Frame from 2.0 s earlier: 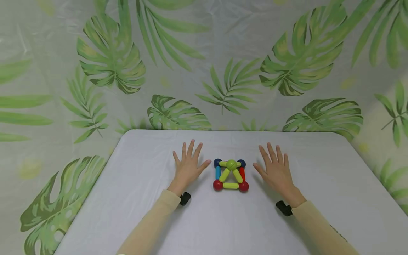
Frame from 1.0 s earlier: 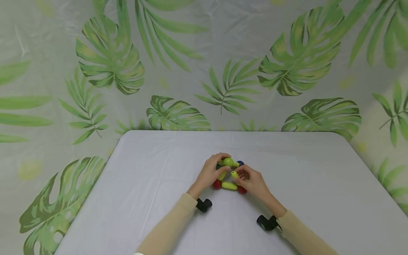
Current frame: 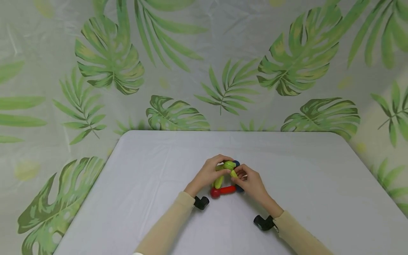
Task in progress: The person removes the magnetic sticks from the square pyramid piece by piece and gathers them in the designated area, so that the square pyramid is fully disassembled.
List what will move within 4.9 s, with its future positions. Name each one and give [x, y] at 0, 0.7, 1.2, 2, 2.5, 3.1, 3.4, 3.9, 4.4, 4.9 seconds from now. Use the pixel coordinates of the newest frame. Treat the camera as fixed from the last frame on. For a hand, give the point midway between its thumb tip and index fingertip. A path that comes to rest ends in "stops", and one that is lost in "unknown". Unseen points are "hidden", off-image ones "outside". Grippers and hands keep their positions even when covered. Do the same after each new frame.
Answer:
lime green ball: [229, 165] [229, 165] [229, 166] [231, 168] [230, 163] [211, 144] stops
yellow-green magnetic stick: [219, 182] [219, 180] hidden hidden hidden [221, 169] [221, 169] [221, 169] [221, 166] [190, 147]
yellow-green magnetic stick: [234, 175] [234, 182] [220, 182] stops
yellow-green magnetic stick: [233, 165] [236, 168] [234, 174] [236, 183] stops
red ball: [215, 193] [212, 190] hidden hidden hidden [213, 168] stops
dark blue ball: [240, 188] [239, 194] [216, 194] [214, 192] stops
dark blue ball: [237, 164] [241, 170] [240, 188] [240, 193] stops
red magnetic stick: [228, 190] [225, 192] [213, 184] [213, 184] [213, 180] stops
red magnetic stick: hidden [239, 181] [228, 189] [227, 192] stops
left hand: [234, 165] [233, 164] [234, 166] [234, 168] [233, 162] [215, 144] [216, 143] [218, 151] [226, 166] [195, 148]
right hand: [235, 176] [240, 168] [235, 175] [240, 168] stops

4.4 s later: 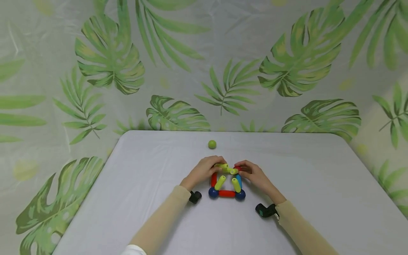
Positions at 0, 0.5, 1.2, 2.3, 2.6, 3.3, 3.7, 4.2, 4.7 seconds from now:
yellow-green magnetic stick: [222, 166] [190, 148] stops
yellow-green magnetic stick: [220, 183] [220, 183] [220, 183] [222, 184] [223, 184] [216, 176] [189, 153] [187, 151] [187, 151]
left hand: [226, 167] [196, 148] [207, 154] [228, 185] [226, 185] [218, 175] [192, 154] [188, 150] [207, 154]

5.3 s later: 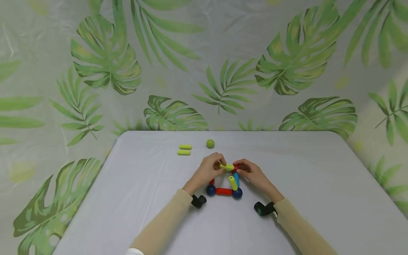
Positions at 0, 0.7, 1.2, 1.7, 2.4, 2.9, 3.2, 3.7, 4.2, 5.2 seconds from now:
yellow-green magnetic stick: [226, 167] [183, 154] [186, 152] stops
yellow-green magnetic stick: [233, 183] [233, 183] [233, 183] [232, 184] [189, 159] [185, 157] stops
red ball: [212, 168] [212, 168] [212, 168] [212, 168] [212, 168] [212, 168] [212, 168] [211, 170] [218, 149] [227, 155]
left hand: [226, 167] [183, 153] [191, 152] [236, 184] [191, 158] [187, 155] [210, 167] [217, 171] [222, 148] [228, 170]

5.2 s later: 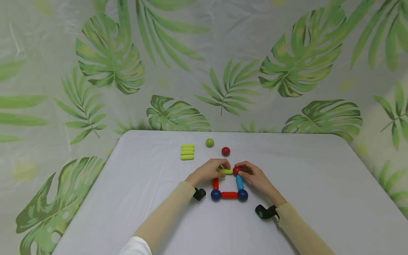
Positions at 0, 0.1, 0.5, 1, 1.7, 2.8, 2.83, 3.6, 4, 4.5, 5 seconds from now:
yellow-green magnetic stick: [226, 171] [226, 172] [215, 165] [189, 160] stops
dark blue ball: [215, 195] [215, 195] [215, 195] [215, 195] [215, 195] [215, 195] [215, 195] [215, 192] [214, 154] stops
red magnetic stick: [215, 183] [215, 183] [215, 183] [215, 183] [215, 186] [189, 164] stops
left hand: [230, 172] [230, 172] [217, 164] [192, 160] [218, 184] [189, 163] [189, 163] [221, 192] [219, 153] [219, 153] [234, 197]

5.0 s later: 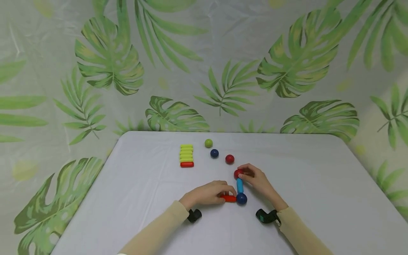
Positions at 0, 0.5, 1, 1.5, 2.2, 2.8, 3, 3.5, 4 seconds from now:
red ball: [238, 174] [238, 173] [238, 174] [241, 175] [241, 180] [241, 180] [241, 180] [241, 181] [230, 171]
dark blue ball: [242, 199] [242, 199] [242, 199] [224, 191] [209, 165] [207, 155] stops
red magnetic stick: [229, 198] [215, 181] [188, 168] stops
light blue magnetic stick: [240, 186] [240, 186] [240, 186] [233, 183] [229, 184] [229, 183] [229, 183] [226, 181] [189, 171]
left hand: [233, 197] [218, 181] [189, 168] [227, 188] [215, 166] [213, 153] [227, 169] [229, 180] [193, 171]
right hand: [241, 171] [240, 171] [240, 171] [243, 172] [243, 178] [243, 177] [243, 177] [244, 177] [233, 169]

